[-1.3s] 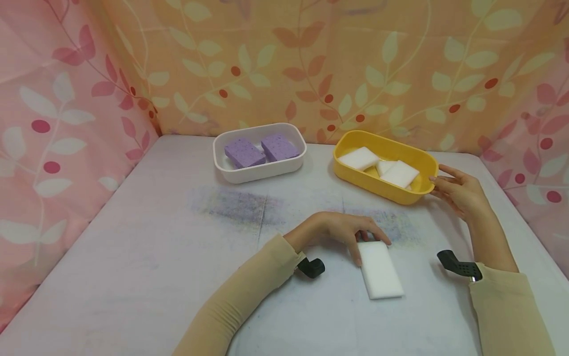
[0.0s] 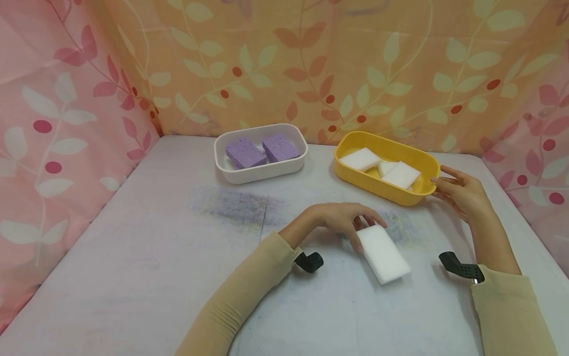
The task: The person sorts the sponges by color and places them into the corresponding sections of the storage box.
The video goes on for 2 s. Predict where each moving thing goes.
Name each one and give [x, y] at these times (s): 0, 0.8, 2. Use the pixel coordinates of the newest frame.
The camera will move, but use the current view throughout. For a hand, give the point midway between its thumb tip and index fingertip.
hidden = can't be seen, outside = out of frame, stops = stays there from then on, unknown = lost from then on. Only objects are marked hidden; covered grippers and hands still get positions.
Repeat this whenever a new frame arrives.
white rectangular sponge: [383, 254] [382, 234] [388, 200]
left hand: [375, 241] [369, 222] [372, 190]

